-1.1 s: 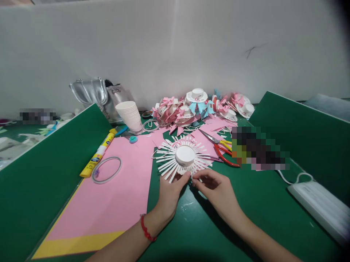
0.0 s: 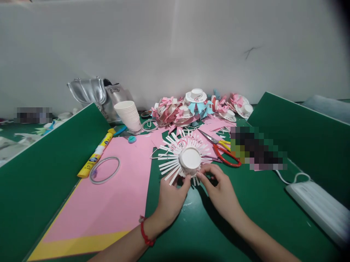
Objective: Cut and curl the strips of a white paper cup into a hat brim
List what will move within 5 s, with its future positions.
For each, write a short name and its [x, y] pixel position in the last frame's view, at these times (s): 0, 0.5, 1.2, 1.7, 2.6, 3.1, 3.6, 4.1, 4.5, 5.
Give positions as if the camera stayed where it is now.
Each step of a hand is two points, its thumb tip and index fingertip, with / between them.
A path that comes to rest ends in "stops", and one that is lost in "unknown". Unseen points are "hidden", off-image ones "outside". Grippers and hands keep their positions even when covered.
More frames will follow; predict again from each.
right hand: [199, 173]/[199, 176] [197, 174]/[202, 179] [197, 175]/[203, 179] [199, 175]/[203, 178] [199, 175]/[200, 176] [198, 182]/[197, 178] [198, 181]/[199, 184] [198, 179]/[202, 182] [198, 178]/[204, 181] [198, 178]/[208, 175]

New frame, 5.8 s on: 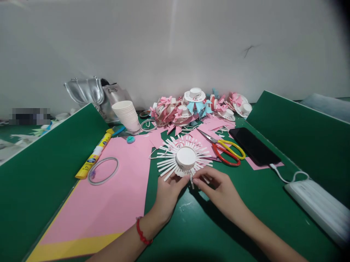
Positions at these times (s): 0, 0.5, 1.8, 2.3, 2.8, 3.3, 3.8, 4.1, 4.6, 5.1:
white paper cup cut into radial strips: [185, 158] [185, 160] [189, 163] [190, 162] [189, 162] [184, 171] stops
left hand: [191, 175]/[189, 163] [192, 175]/[189, 162] [190, 178]/[191, 171] [194, 181]/[194, 172] [196, 180]/[194, 173] [203, 218]/[209, 229] [191, 207]/[198, 198] [188, 208]/[197, 197] [187, 207]/[196, 197] [188, 208]/[199, 198]
right hand: [196, 179]/[195, 181] [193, 185]/[192, 186] [198, 180]/[199, 182] [197, 178]/[204, 182] [197, 178]/[204, 178] [200, 185]/[197, 184] [201, 186]/[196, 185] [202, 185]/[199, 185] stops

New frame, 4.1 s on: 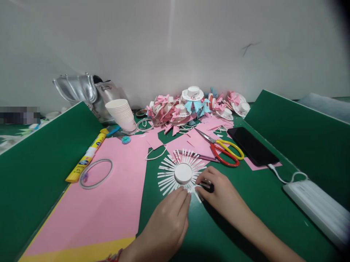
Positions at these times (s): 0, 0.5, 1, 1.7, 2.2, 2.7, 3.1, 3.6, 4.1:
white paper cup cut into radial strips: [183, 173] [183, 174] [183, 173] [183, 174] [189, 165] [187, 170] [178, 158] [183, 162] [179, 161]
left hand: [186, 212]/[195, 200] [185, 212]/[195, 200] [186, 212]/[198, 201] [185, 210]/[200, 197] [193, 203]/[193, 200] [193, 190]/[189, 183] [186, 176]/[184, 174] [189, 181]/[187, 181] [185, 179]/[183, 173]
right hand: [200, 188]/[198, 187] [200, 187]/[198, 188] [200, 187]/[198, 189] [187, 181]/[186, 171] [192, 175]/[199, 166] [191, 182]/[199, 172] [196, 171]/[207, 160] [191, 180]/[202, 165] [194, 178]/[204, 164]

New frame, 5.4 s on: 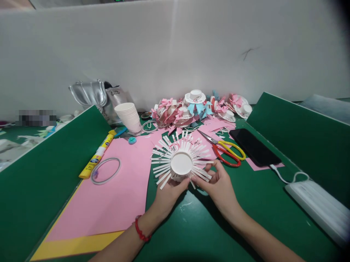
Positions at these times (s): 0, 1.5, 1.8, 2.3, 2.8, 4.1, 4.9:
left hand: [192, 178]/[188, 180] [189, 179]/[187, 174] [190, 179]/[187, 176] [192, 178]/[190, 173] [192, 178]/[189, 176] [189, 176]/[187, 181] [190, 181]/[191, 171]
right hand: [193, 176]/[208, 171] [194, 179]/[199, 181] [194, 179]/[200, 175] [196, 177]/[202, 173] [197, 177]/[201, 173] [200, 183]/[193, 185] [197, 181]/[195, 183]

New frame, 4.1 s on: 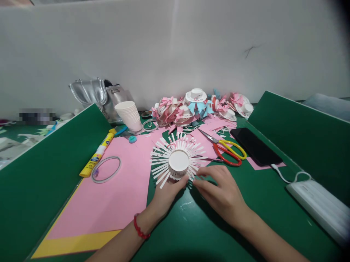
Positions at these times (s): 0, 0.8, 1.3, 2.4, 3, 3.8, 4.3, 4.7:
white paper cup cut into radial strips: [178, 162] [186, 167] [187, 164] [190, 163] [186, 161] [189, 163] [183, 160] [181, 160]
left hand: [190, 174]/[187, 180] [191, 180]/[192, 170] [193, 181]/[191, 171] [195, 181]/[195, 179] [192, 179]/[191, 180] [195, 180]/[194, 182] [191, 176]/[188, 179] [190, 176]/[186, 182]
right hand: [200, 182]/[194, 184] [198, 180]/[195, 182] [195, 178]/[199, 181] [195, 180]/[200, 180] [194, 180]/[199, 170] [195, 177]/[199, 174] [195, 180]/[194, 182] [193, 185]/[191, 186]

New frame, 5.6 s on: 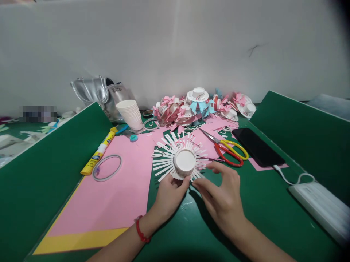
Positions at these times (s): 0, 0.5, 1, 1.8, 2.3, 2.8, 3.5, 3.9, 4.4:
left hand: [192, 176]/[191, 169] [191, 176]/[191, 173] [192, 180]/[194, 175] [197, 180]/[194, 181] [195, 180]/[193, 176] [196, 180]/[194, 183] [194, 178]/[192, 177] [193, 177]/[190, 180] [192, 176]/[187, 183]
right hand: [201, 182]/[196, 183] [201, 182]/[195, 184] [197, 179]/[198, 183] [196, 178]/[200, 180] [194, 181]/[200, 177] [197, 178]/[200, 178] [196, 179]/[199, 176] [195, 182]/[190, 183] [194, 186]/[190, 186]

